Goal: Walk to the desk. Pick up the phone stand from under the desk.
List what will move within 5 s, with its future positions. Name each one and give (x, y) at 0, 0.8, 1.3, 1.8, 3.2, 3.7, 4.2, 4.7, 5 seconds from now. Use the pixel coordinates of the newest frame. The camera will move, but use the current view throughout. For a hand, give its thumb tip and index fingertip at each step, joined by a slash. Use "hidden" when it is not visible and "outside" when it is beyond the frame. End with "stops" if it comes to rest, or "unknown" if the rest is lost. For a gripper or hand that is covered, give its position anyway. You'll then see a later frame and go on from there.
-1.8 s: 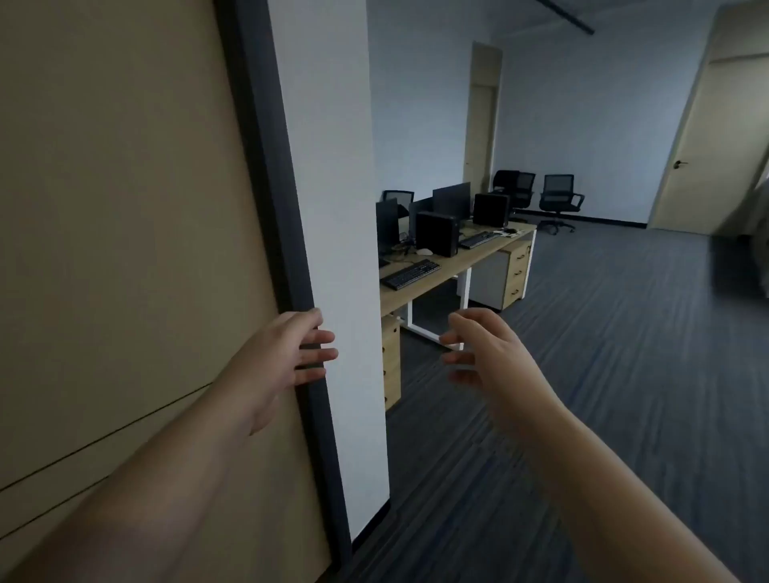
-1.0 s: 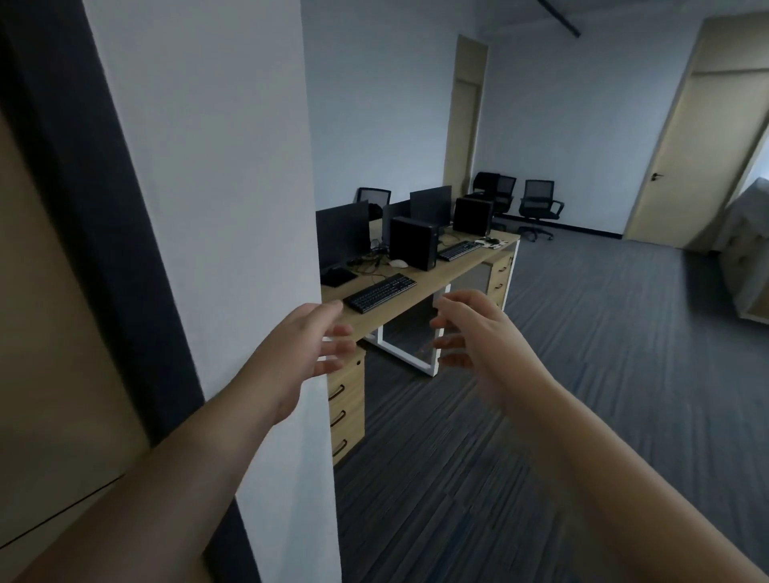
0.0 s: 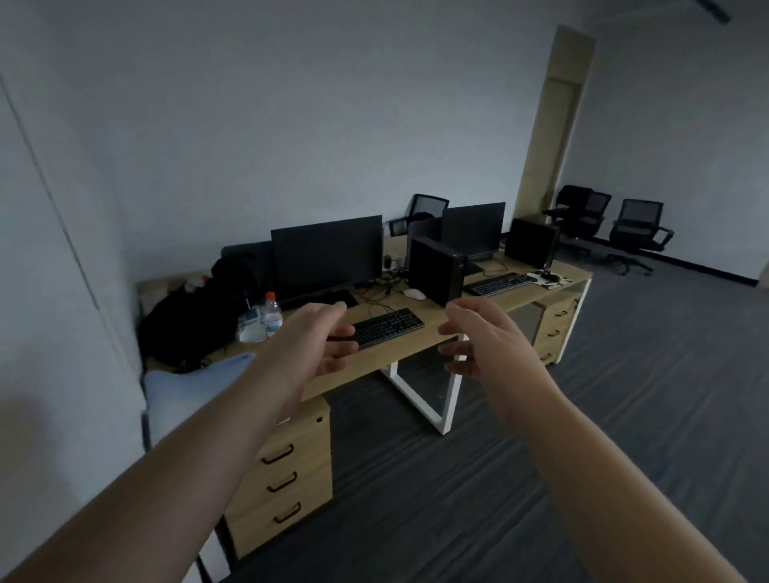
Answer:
white folding phone stand: hidden (282, 414) (282, 414) (282, 414) (282, 414) (282, 414) (278, 414) (283, 422) (307, 433)
left hand: (341, 308)/(347, 315) (323, 234)/(324, 242) (276, 224)/(269, 233) (238, 222)/(235, 229) (263, 392)/(268, 391) (265, 430)/(267, 427) (269, 415)/(266, 414) (282, 426)/(278, 418) (305, 439)/(302, 428)
right hand: (450, 307)/(442, 307) (381, 230)/(375, 231) (327, 216)/(321, 217) (293, 216)/(288, 217) (285, 382)/(281, 381) (295, 422)/(293, 424) (287, 412)/(285, 408) (289, 428)/(286, 417) (307, 437)/(304, 428)

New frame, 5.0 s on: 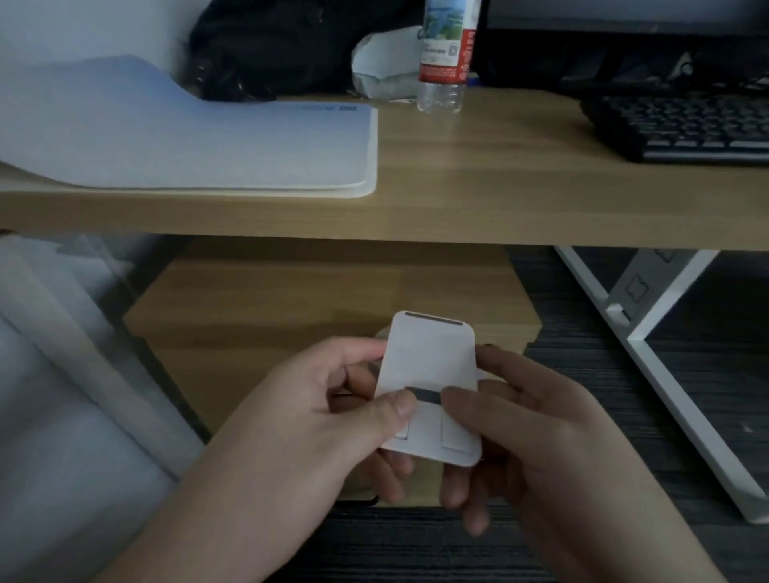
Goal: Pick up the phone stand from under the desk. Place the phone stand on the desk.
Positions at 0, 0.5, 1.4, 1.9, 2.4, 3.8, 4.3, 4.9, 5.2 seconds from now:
white folding phone stand: (429, 385) (729, 359) hidden hidden hidden outside outside (559, 15) (554, 47)
left hand: (412, 408)/(417, 352) (719, 398)/(647, 312) unknown
right hand: (423, 407)/(426, 357) (729, 378)/(689, 317) unknown

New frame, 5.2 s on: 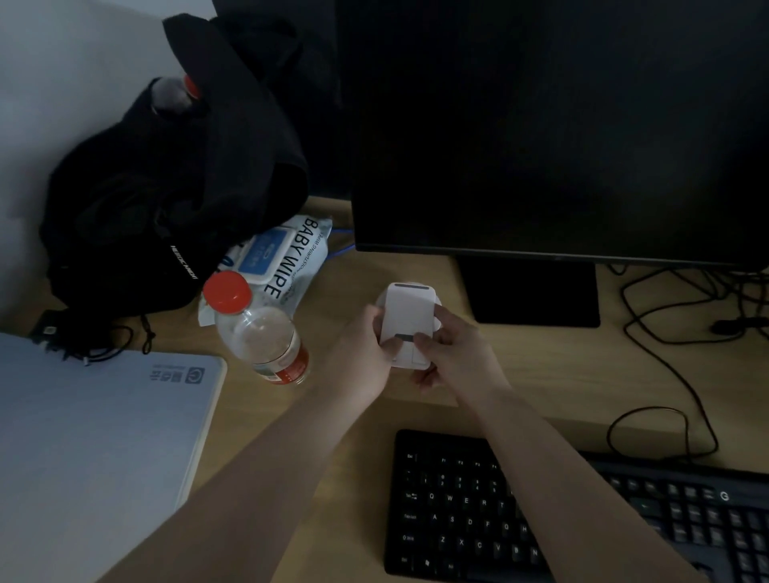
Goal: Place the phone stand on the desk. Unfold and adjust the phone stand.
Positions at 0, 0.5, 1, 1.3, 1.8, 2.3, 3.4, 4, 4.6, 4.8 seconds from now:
white folding phone stand: (408, 325) (406, 331) (410, 333) (420, 323) (425, 316) (424, 332) (430, 315) (417, 307) (423, 270) (428, 274)
left hand: (398, 333)/(386, 309) (394, 344)/(385, 323) (400, 295)/(362, 276) (426, 320)/(385, 289) (431, 324)/(396, 289) (423, 321)/(421, 304) (422, 297)/(420, 297) (390, 247)/(374, 250) (406, 261)/(412, 247) (409, 263)/(413, 255)
right hand: (417, 337)/(420, 302) (413, 343)/(418, 310) (449, 302)/(459, 281) (478, 309)/(478, 286) (471, 323)/(465, 309) (429, 312)/(432, 271) (463, 297)/(456, 265) (470, 346)/(456, 315) (444, 313)/(429, 306) (468, 301)/(455, 305)

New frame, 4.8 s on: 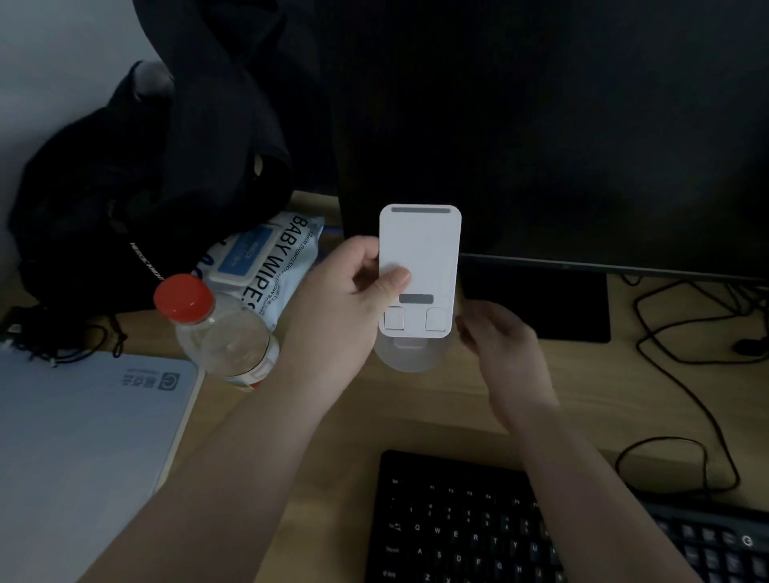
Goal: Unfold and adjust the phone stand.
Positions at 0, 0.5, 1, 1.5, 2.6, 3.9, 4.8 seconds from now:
white folding phone stand: (418, 282) (415, 310) (415, 311) (416, 308) (415, 305) (413, 309) (419, 308)
left hand: (399, 269)/(404, 259) (403, 299)/(407, 292) (403, 289)/(404, 305) (400, 288)/(394, 313) (399, 325)/(401, 321) (392, 300)/(396, 316) (397, 296)/(402, 311)
right hand: (466, 311)/(451, 315) (455, 323)/(434, 340) (428, 323)/(427, 340) (427, 344)/(446, 342) (429, 301)/(433, 329) (428, 311)/(428, 333) (430, 317)/(427, 338)

